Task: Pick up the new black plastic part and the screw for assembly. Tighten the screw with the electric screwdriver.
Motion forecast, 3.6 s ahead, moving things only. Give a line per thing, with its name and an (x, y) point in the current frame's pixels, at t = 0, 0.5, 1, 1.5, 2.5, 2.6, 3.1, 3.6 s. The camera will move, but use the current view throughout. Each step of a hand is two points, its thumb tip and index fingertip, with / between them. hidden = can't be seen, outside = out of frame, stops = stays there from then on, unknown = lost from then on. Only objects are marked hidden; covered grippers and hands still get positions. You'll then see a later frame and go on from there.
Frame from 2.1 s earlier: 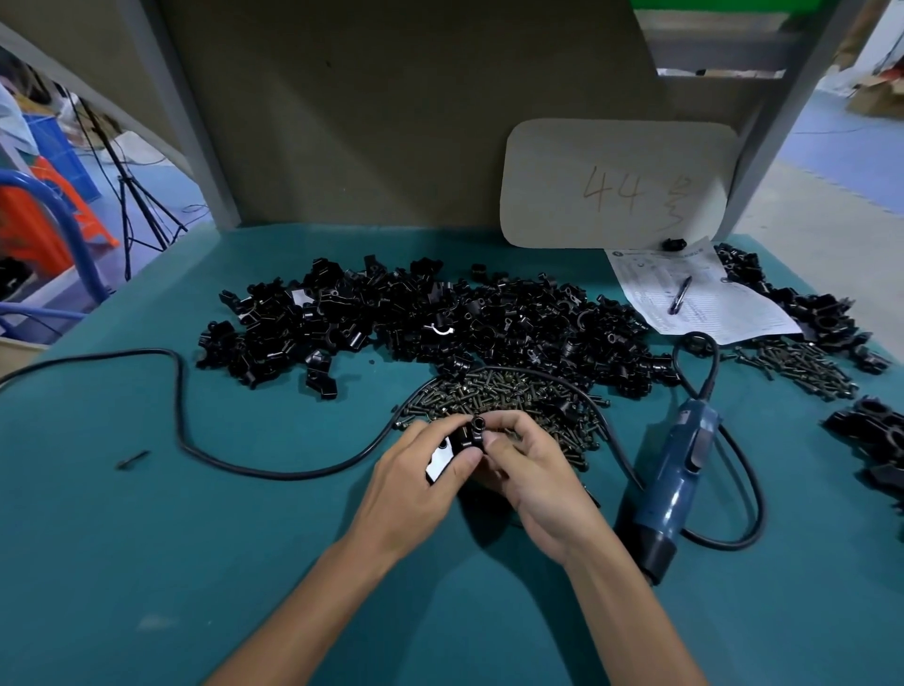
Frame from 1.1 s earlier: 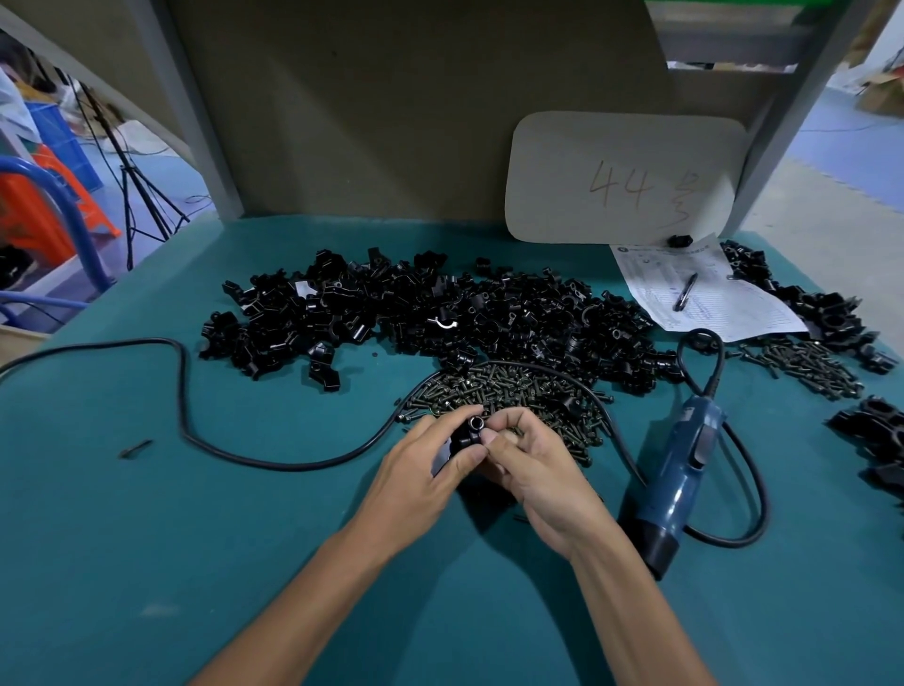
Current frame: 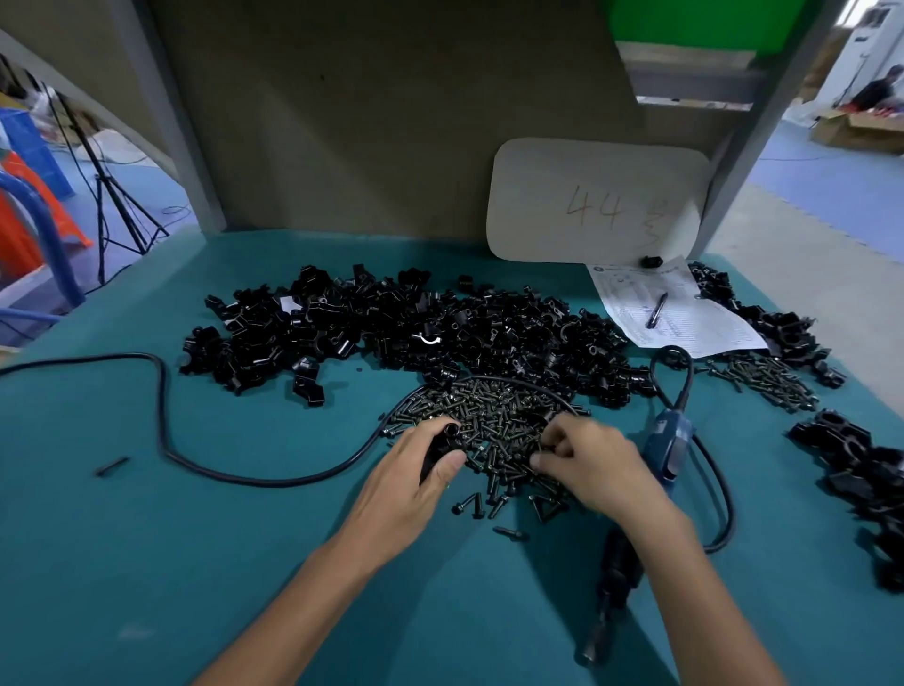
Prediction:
blue electric screwdriver: (636, 521) (636, 521) (636, 521) (636, 521) (622, 445) (613, 435) (602, 431) (602, 431)
black plastic clamp: (441, 447) (443, 447) (449, 447) (449, 450) (447, 450) (446, 451) (449, 455) (456, 461)
left hand: (459, 452)/(454, 420) (459, 452)/(453, 419) (462, 455)/(457, 423) (462, 459)/(461, 430) (463, 457)/(457, 425) (464, 457)/(458, 424) (464, 461)/(460, 431) (470, 470)/(467, 447)
right hand: (530, 448)/(543, 442) (559, 426)/(530, 418) (477, 440)/(472, 428) (472, 440)/(467, 446) (658, 391)/(638, 399) (683, 389)/(634, 390) (664, 398)/(617, 392) (648, 394)/(618, 398)

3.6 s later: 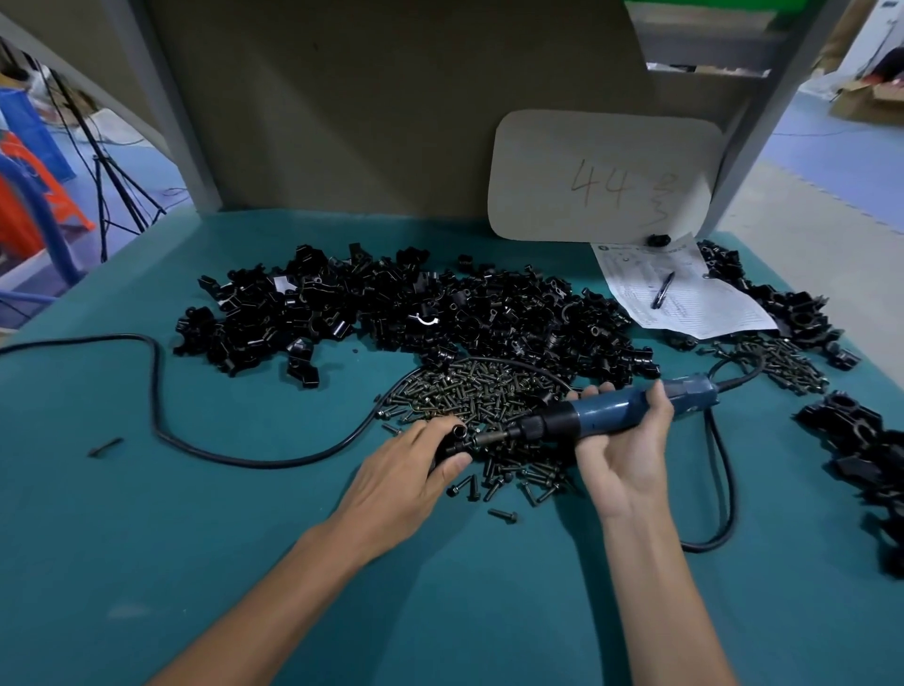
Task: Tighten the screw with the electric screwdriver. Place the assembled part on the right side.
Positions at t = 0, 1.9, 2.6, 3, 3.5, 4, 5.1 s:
blue electric screwdriver: (600, 413) (595, 419) (593, 419) (593, 418) (674, 458) (632, 468) (632, 468)
black plastic clamp: (451, 443) (451, 446) (451, 446) (451, 445) (410, 421) (405, 422) (436, 445)
dark metal screw: (503, 515) (503, 515) (503, 515) (503, 515) (503, 515) (501, 505) (455, 432)
left hand: (465, 452)/(462, 429) (462, 451)/(456, 430) (461, 453)/(455, 427) (463, 455)/(457, 439) (399, 397)/(415, 388) (432, 415)/(426, 423) (453, 448)/(458, 409)
right hand: (650, 375)/(620, 379) (637, 392)/(613, 393) (634, 385)/(610, 388) (645, 385)/(613, 381) (626, 415)/(664, 410) (497, 497)/(501, 494) (465, 429)/(446, 420)

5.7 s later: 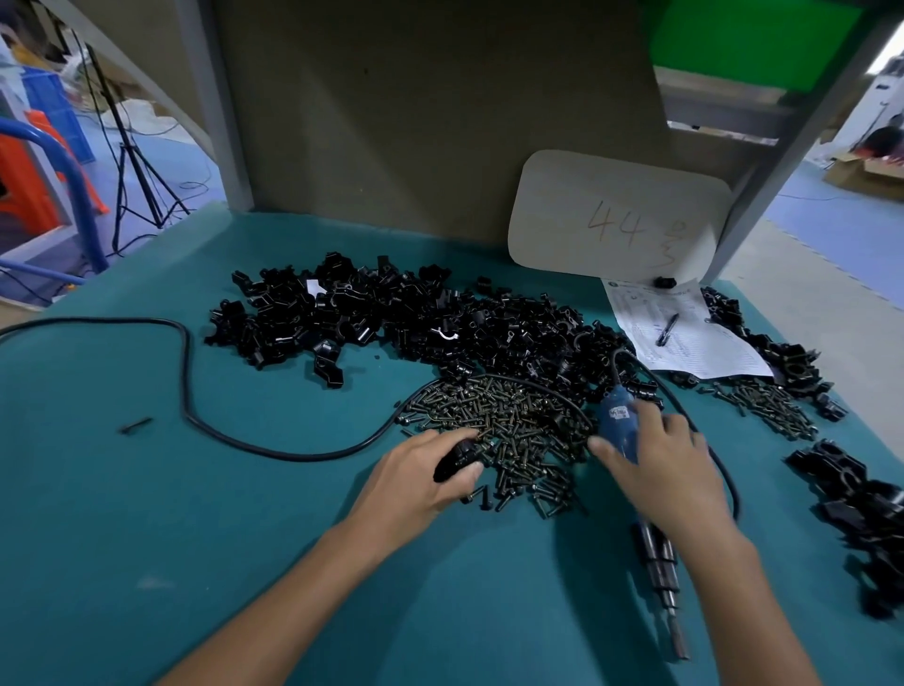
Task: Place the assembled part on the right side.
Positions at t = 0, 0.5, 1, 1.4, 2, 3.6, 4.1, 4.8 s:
blue electric screwdriver: (643, 509) (619, 451) (604, 453) (603, 451) (598, 453) (670, 446) (641, 506) (651, 498)
black plastic clamp: (456, 458) (464, 466) (470, 485) (469, 489) (468, 487) (463, 493) (462, 488) outside
left hand: (479, 461)/(476, 430) (479, 471)/(463, 467) (480, 494)/(464, 486) (481, 499)/(462, 492) (477, 494)/(456, 492) (477, 494)/(455, 493) (480, 491)/(470, 477) (480, 489)/(470, 459)
right hand: (590, 439)/(627, 412) (670, 414)/(641, 411) (659, 424)/(623, 423) (667, 414)/(627, 418) (646, 421)/(616, 425) (704, 407)/(670, 417) (601, 454)/(627, 433) outside

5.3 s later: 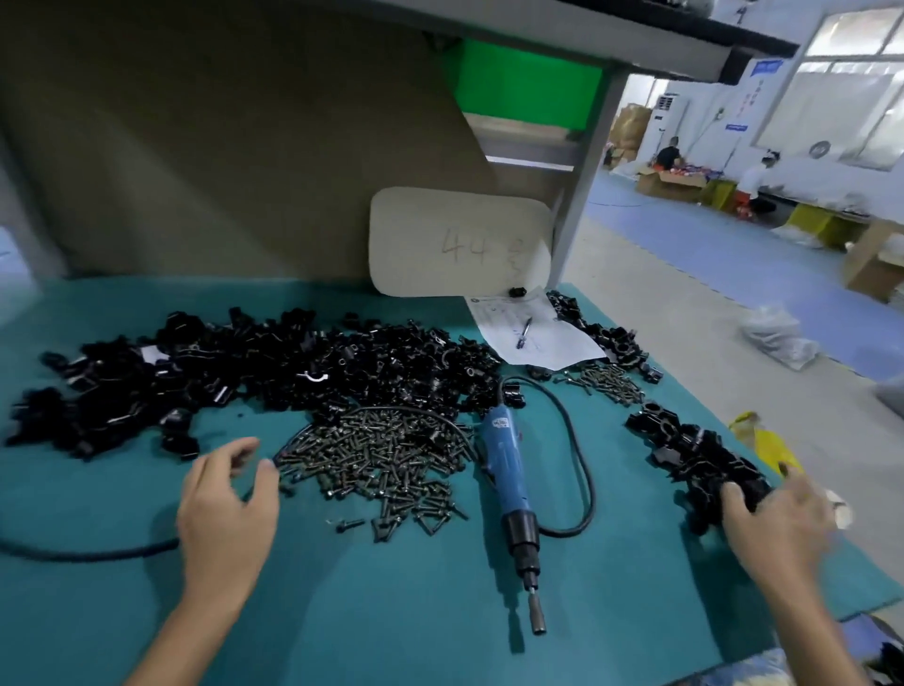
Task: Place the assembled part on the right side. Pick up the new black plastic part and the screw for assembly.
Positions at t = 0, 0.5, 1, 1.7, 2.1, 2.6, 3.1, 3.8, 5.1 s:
black plastic clamp: hidden (211, 437) (278, 451) (329, 483) (323, 484) (332, 489) (338, 492) (330, 491) (315, 488)
small black plastic clamp piece: hidden (425, 431) (397, 447) (361, 467) (349, 471) (364, 481) (359, 466) (353, 474) hidden
left hand: (264, 466)/(257, 446) (224, 443)/(218, 426) (315, 464)/(298, 427) (354, 487)/(347, 456) (349, 482)/(339, 456) (353, 492)/(341, 462) (363, 496)/(350, 465) (360, 494)/(351, 462) (350, 482)/(333, 446)
right hand: (728, 485)/(779, 487) (416, 436)/(425, 423) (401, 426)/(406, 433) (361, 475)/(351, 447) (360, 476)/(347, 461) (374, 476)/(342, 461) (369, 466)/(347, 444) (363, 477)/(355, 472) (395, 504)/(396, 511)

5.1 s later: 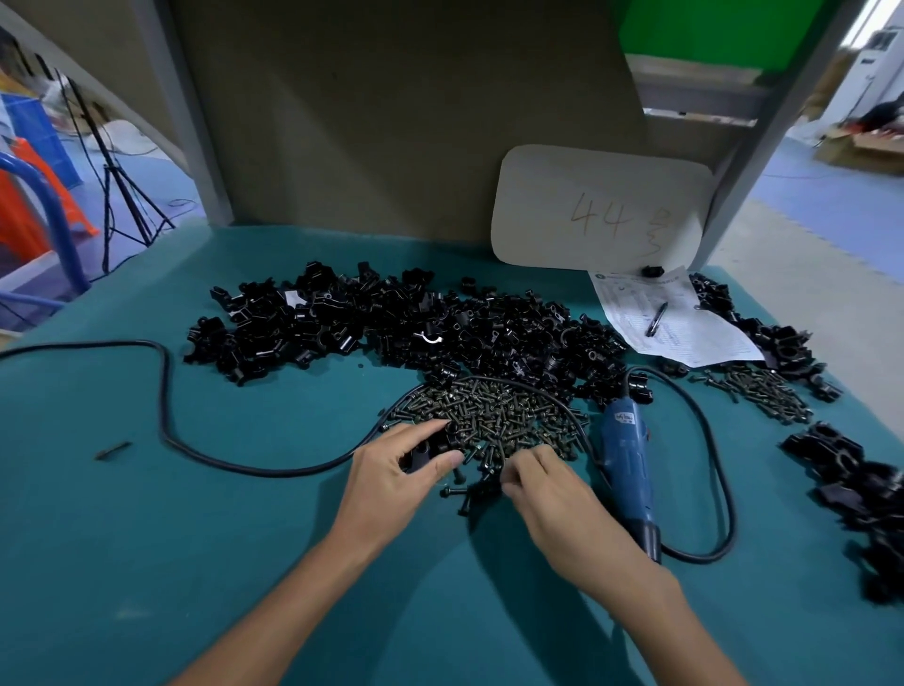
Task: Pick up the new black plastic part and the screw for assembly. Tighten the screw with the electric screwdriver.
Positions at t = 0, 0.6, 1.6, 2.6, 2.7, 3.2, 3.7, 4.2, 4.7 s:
blue electric screwdriver: (633, 501) (633, 501) (633, 501) (635, 469) (622, 448) (602, 443) (597, 449) stops
black plastic clamp: (427, 450) (432, 448) (436, 454) (437, 458) (439, 459) (443, 468) (449, 474) stops
small black plastic clamp piece: hidden (451, 438) (456, 441) (458, 446) (459, 447) (464, 457) (470, 464) stops
left hand: (461, 451)/(447, 411) (458, 457)/(447, 421) (458, 460)/(451, 424) (463, 465)/(455, 430) (464, 468)/(456, 433) (470, 476)/(461, 442) (475, 486)/(468, 449) stops
right hand: (502, 482)/(502, 489) (478, 446)/(471, 439) (469, 433)/(470, 459) (642, 444)/(623, 440) (646, 431)/(619, 423) (618, 430)/(608, 424) (648, 418)/(607, 416) stops

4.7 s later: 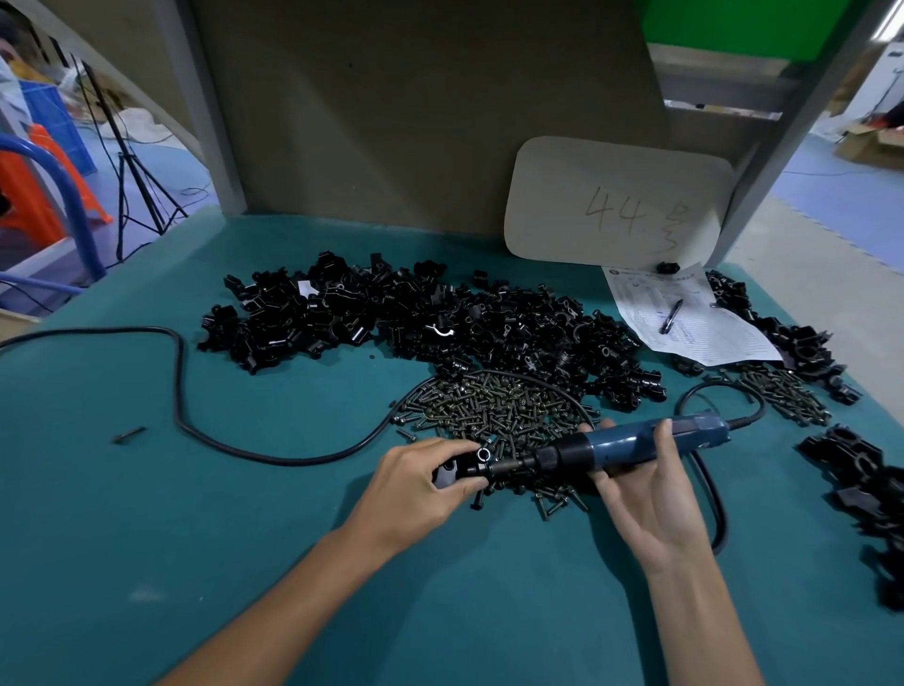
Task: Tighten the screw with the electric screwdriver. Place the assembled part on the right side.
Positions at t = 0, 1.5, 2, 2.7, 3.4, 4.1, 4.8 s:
blue electric screwdriver: (607, 447) (592, 453) (622, 448) (686, 506) stops
black plastic clamp: (460, 468) (451, 520) (452, 491) (435, 463) (438, 452) (452, 460) (451, 462)
dark metal screw: hidden (501, 530) (501, 530) (497, 484) (493, 436) (490, 447) (474, 460)
left hand: (484, 479)/(478, 441) (453, 431)/(454, 450) (483, 463)/(475, 470) (434, 418)/(433, 446) (457, 462)/(451, 433) (472, 456)/(464, 440) (478, 469)/(468, 446)
right hand: (659, 418)/(620, 413) (632, 419)/(586, 420) (671, 408)/(636, 411) (491, 527)/(487, 506) (505, 435)/(492, 426) (497, 449)/(492, 438) (489, 455)/(477, 442)

